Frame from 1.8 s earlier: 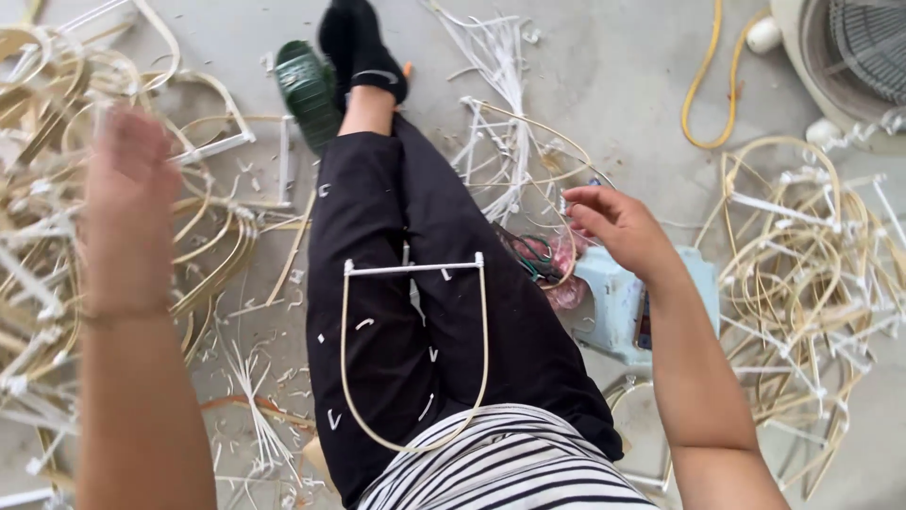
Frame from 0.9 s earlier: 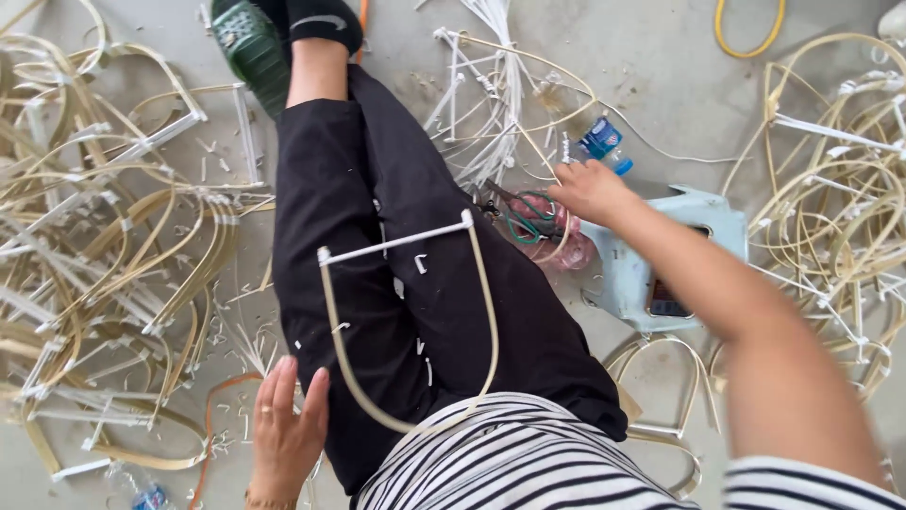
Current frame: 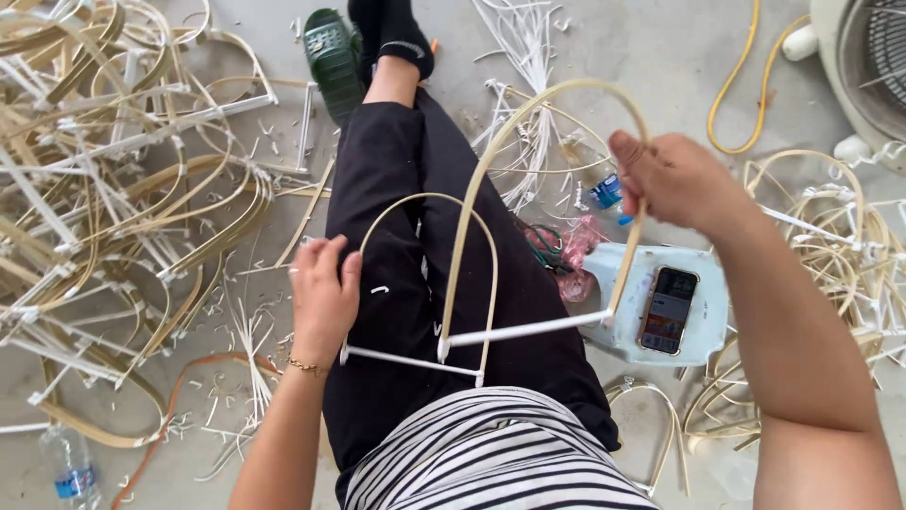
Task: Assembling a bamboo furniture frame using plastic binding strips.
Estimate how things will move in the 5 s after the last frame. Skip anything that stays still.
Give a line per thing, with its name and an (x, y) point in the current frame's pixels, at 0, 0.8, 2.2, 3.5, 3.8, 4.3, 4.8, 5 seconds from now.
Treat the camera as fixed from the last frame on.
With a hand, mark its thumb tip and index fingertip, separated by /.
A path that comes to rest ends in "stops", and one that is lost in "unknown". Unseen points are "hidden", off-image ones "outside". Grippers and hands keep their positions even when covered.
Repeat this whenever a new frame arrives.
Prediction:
bamboo arch frame with white crossbar: (422, 286) (433, 267) (431, 294) (440, 300) (438, 301) (434, 293) (426, 289) (426, 295)
bamboo arch frame with white crossbar: (542, 213) (423, 257) (427, 278) (387, 311) (409, 294) (395, 290) (425, 278) (424, 287)
left hand: (348, 257)/(367, 258) (364, 285)/(346, 258) (359, 311)/(350, 278) (360, 298)/(348, 273) (379, 297)/(364, 263) (345, 293)/(342, 290) (365, 316)/(345, 281) (366, 320)/(349, 286)
right hand: (616, 134)/(636, 197) (479, 280)/(490, 223) (487, 274)/(498, 212) (476, 252)/(467, 251) (464, 253)/(461, 253) (502, 255)/(500, 228) (495, 303)/(500, 255) (497, 298)/(492, 264)

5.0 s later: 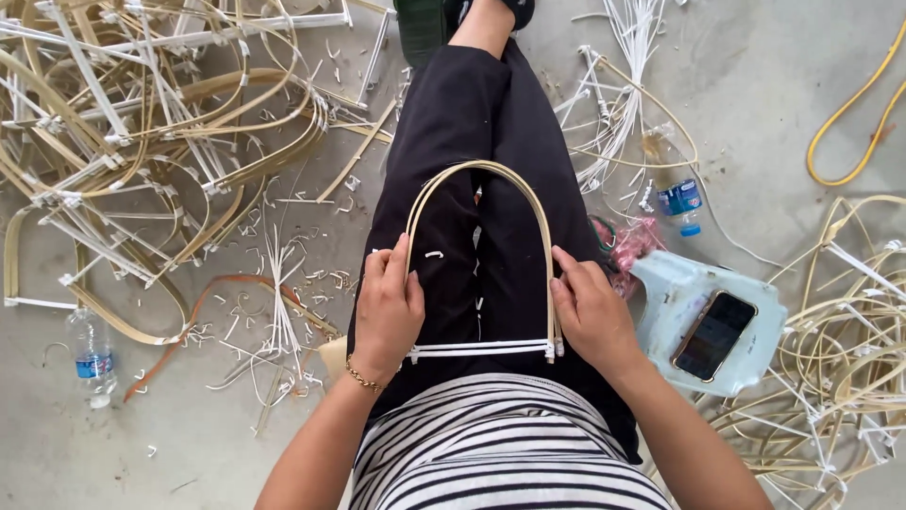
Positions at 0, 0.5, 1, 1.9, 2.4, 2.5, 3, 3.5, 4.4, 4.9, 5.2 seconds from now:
bamboo arch frame with white crossbar: (480, 255) (480, 247) (481, 250) (508, 308) (497, 308) (508, 305) (481, 261) (481, 251) (480, 247) stops
left hand: (413, 274)/(403, 235) (413, 278)/(401, 238) (415, 279)/(399, 241) (443, 302)/(443, 264) (426, 284)/(426, 249) (429, 288)/(430, 253) (414, 288)/(402, 251) (415, 273)/(402, 239) stops
right hand: (553, 285)/(556, 249) (546, 278)/(558, 236) (545, 268)/(552, 230) (571, 215)/(573, 167) (536, 226)/(526, 198) (546, 221)/(537, 188) (545, 282)/(554, 236) (546, 270)/(555, 226) (546, 271)/(555, 221) stops

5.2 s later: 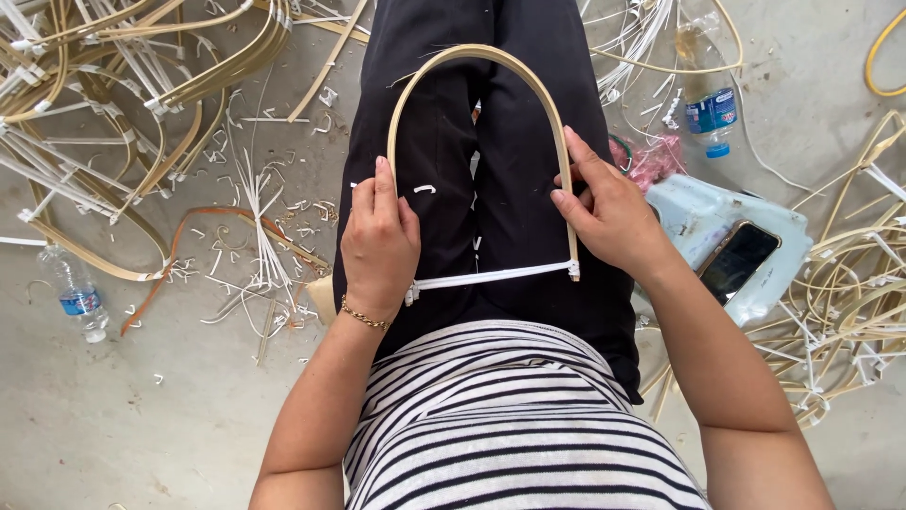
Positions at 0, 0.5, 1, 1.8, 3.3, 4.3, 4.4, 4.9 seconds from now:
bamboo arch frame with white crossbar: (483, 167) (484, 171) (484, 177) (491, 145) (500, 66) (478, 62) (476, 63) (472, 69)
bamboo arch frame with white crossbar: (483, 162) (484, 165) (485, 167) (493, 134) (503, 55) (480, 55) (478, 55) (474, 61)
left hand: (400, 199)/(380, 157) (407, 202)/(383, 160) (402, 192)/(380, 150) (404, 178)/(408, 151) (414, 79)/(427, 55) (400, 84)/(407, 58) (399, 85)/(403, 59) (394, 91)/(398, 65)
right hand: (559, 199)/(570, 127) (561, 200)/(570, 131) (563, 189)/(575, 124) (585, 197)/(623, 119) (590, 122)/(609, 55) (558, 131)/(569, 61) (554, 134)/(561, 73) (549, 143)/(569, 60)

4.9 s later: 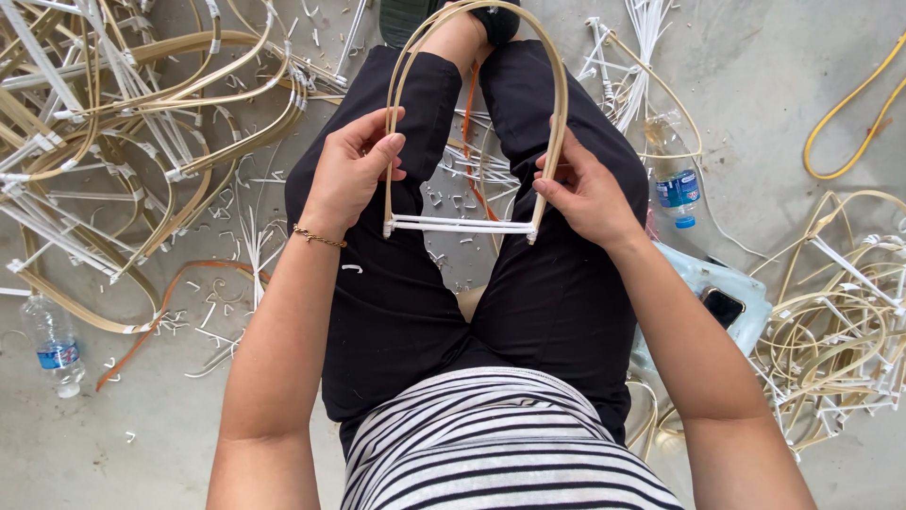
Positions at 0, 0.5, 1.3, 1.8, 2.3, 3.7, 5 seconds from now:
bamboo arch frame with white crossbar: (473, 120) (499, 131) (489, 181) (501, 178) (498, 185) (503, 188) (522, 200)
bamboo arch frame with white crossbar: (473, 113) (500, 122) (491, 173) (502, 169) (499, 175) (504, 180) (524, 190)
left hand: (401, 136)/(404, 113) (421, 159)/(421, 131) (413, 187)/(407, 167) (427, 170)/(415, 128) (443, 181)/(442, 141) (483, 194)/(487, 157) (603, 330)/(603, 253)
right hand: (537, 186)/(555, 116) (557, 177)/(564, 151) (545, 197)/(553, 182) (552, 200)/(574, 159) (541, 185)/(558, 179) (547, 189)/(560, 185) (644, 270)/(637, 246)

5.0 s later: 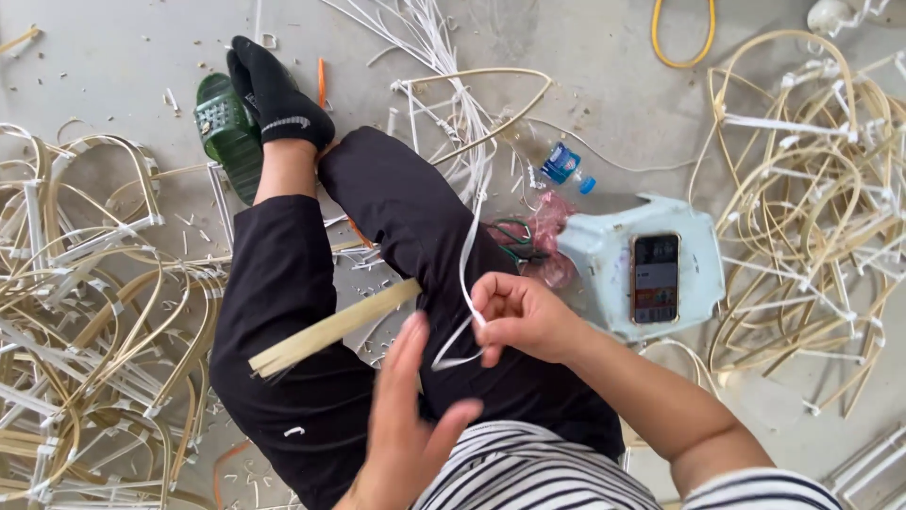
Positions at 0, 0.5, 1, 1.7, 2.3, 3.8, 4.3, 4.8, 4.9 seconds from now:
bamboo arch frame with white crossbar: (337, 333) (337, 333) (337, 333) (337, 333) (337, 333) (337, 333) (337, 333) (361, 316) (340, 332)
bamboo arch frame with white crossbar: (334, 324) (334, 324) (334, 324) (334, 324) (334, 324) (334, 324) (334, 324) (358, 307) (336, 323)
white plastic binding strip: (464, 262) (352, 229) (132, 409) (259, 369) (303, 379) (365, 315) (512, 154) (431, 263) (413, 276)
green-handled scissors: (510, 239) (510, 239) (513, 224) (543, 373) (501, 430) (503, 273) stops
left hand: (462, 402)/(414, 345) (332, 368)/(357, 332) (278, 404)/(288, 376) (392, 348)/(402, 337) (390, 368)/(396, 358) (108, 508)/(109, 505) (176, 370)/(113, 352) (314, 330)/(271, 307) (313, 329)/(269, 307)
right hand: (492, 314)/(481, 293) (516, 188)/(514, 183) (514, 230)/(509, 207) (525, 392)/(510, 349) (486, 435)/(471, 375) (643, 146)/(650, 151) (831, 99)/(832, 117) (398, 270)/(388, 263) (355, 291)/(344, 284)

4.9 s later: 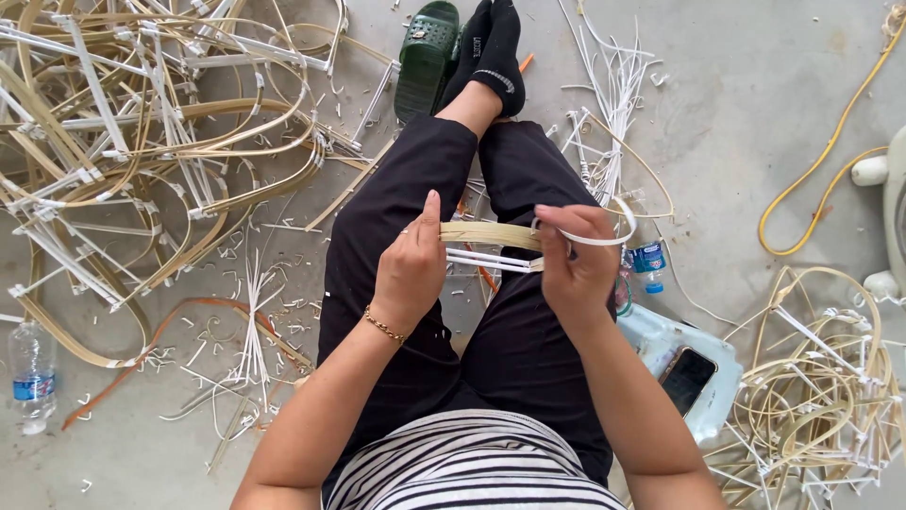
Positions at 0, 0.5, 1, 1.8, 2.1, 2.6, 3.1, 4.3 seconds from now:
bamboo arch frame with white crossbar: (494, 245) (507, 247) (514, 242) (504, 239) (518, 255) (519, 259) (508, 249) (485, 252)
bamboo arch frame with white crossbar: (494, 237) (507, 239) (515, 234) (505, 232) (518, 246) (520, 253) (509, 242) (486, 242)
white plastic binding strip: (623, 234) (603, 213) (600, 306) (587, 312) (542, 148) (497, 152) (494, 298) (558, 163)
left hand: (438, 233)/(430, 190) (496, 252)/(500, 212) (490, 240)/(489, 210) (492, 243)/(505, 211) (495, 257)/(511, 232) (502, 272)/(508, 245) (495, 261)/(494, 244) (493, 268)/(504, 244)
right hand: (553, 218)/(552, 207) (546, 213)/(543, 201) (509, 278)/(521, 291) (506, 255)/(517, 262) (523, 203)/(528, 205) (501, 234)/(504, 250) (499, 298)/(498, 292) (607, 90)/(606, 104)

